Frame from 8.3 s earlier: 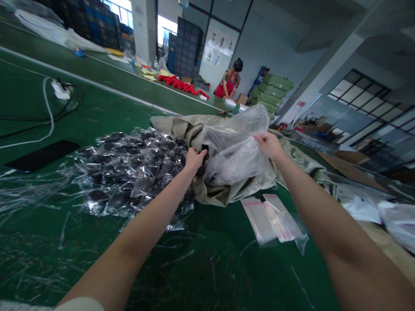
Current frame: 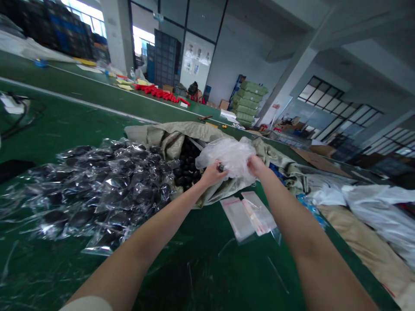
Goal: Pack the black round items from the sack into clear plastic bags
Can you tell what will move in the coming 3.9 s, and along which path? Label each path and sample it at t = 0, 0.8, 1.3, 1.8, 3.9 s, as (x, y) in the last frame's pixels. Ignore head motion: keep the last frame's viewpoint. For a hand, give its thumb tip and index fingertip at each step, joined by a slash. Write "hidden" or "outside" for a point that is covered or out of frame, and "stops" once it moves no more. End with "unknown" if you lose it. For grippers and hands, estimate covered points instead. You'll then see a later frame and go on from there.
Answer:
large translucent plastic bag: (227, 157) (231, 167) (227, 162) (226, 164) (229, 168)
black round item: (220, 168) (217, 168) (215, 168) hidden (216, 180)
right hand: (243, 159)/(242, 158) (251, 159)/(246, 159) (227, 170)/(225, 174) (226, 169)/(225, 176) (219, 170)/(217, 174)

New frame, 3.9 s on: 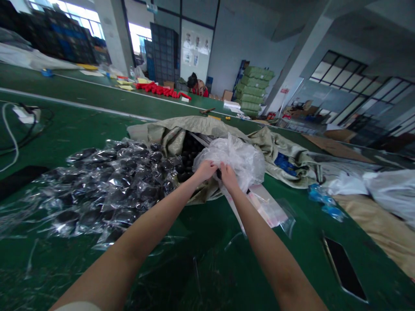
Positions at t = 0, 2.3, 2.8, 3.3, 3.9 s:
black round item: (219, 174) (214, 174) (212, 176) (202, 177) hidden
left hand: (216, 168)/(216, 171) (216, 177)/(208, 173) (218, 176)/(215, 173) (205, 171)/(204, 174) (204, 169)/(199, 171)
right hand: (221, 163)/(220, 168) (232, 159)/(233, 162) (234, 158)/(232, 161) unknown

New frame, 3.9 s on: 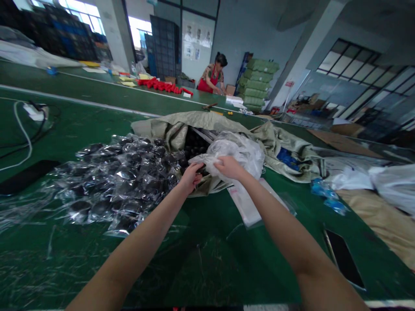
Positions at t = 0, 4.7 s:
large translucent plastic bag: (233, 156) (285, 198)
left hand: (206, 163)/(202, 165) (255, 166)/(258, 163)
right hand: (214, 166)/(216, 169) (284, 183)/(284, 183)

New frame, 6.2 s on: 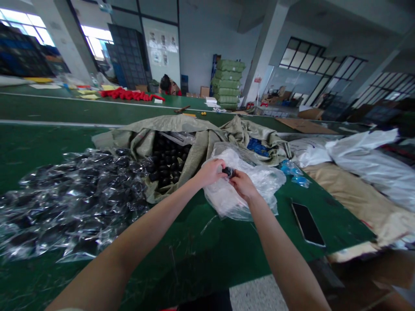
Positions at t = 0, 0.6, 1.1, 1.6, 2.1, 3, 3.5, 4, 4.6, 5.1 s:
black round item: (228, 172) (222, 169) (217, 167) (213, 170) (207, 166) (201, 243) (196, 307) (159, 185) (148, 187) (159, 213)
left hand: (226, 176)/(225, 170) (224, 176)/(221, 167) (220, 175)/(216, 165) (214, 172)/(214, 169) (209, 167)/(206, 169) outside outside/(207, 304) (157, 191)/(166, 182) (157, 188)/(155, 180) (162, 217)/(164, 207)
right hand: (228, 180)/(228, 174) (232, 173)/(229, 177) (221, 171)/(221, 176) (223, 171)/(224, 176) (227, 167)/(226, 172) unknown

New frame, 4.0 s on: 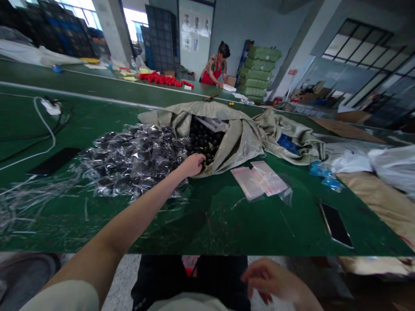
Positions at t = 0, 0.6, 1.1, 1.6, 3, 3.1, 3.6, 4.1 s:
black round item: (202, 162) (194, 161) (201, 185) hidden (204, 185) (199, 185) (208, 184) (223, 172)
small clear plastic bag: hidden hidden hidden (243, 176) (204, 167) (200, 160) (184, 164) (191, 162)
left hand: (198, 166)/(205, 161) (199, 164)/(197, 158) (201, 189)/(203, 181) (203, 189)/(207, 182) (201, 162)/(201, 164) (196, 161)/(196, 164) (185, 156)/(184, 160) (192, 155)/(193, 159)
right hand: (243, 279)/(239, 278) (212, 166)/(211, 161) (215, 161)/(215, 155) (242, 180)/(243, 184) (209, 170)/(213, 172) (199, 182)/(202, 180) (207, 189)/(206, 179) (218, 173)/(217, 168)

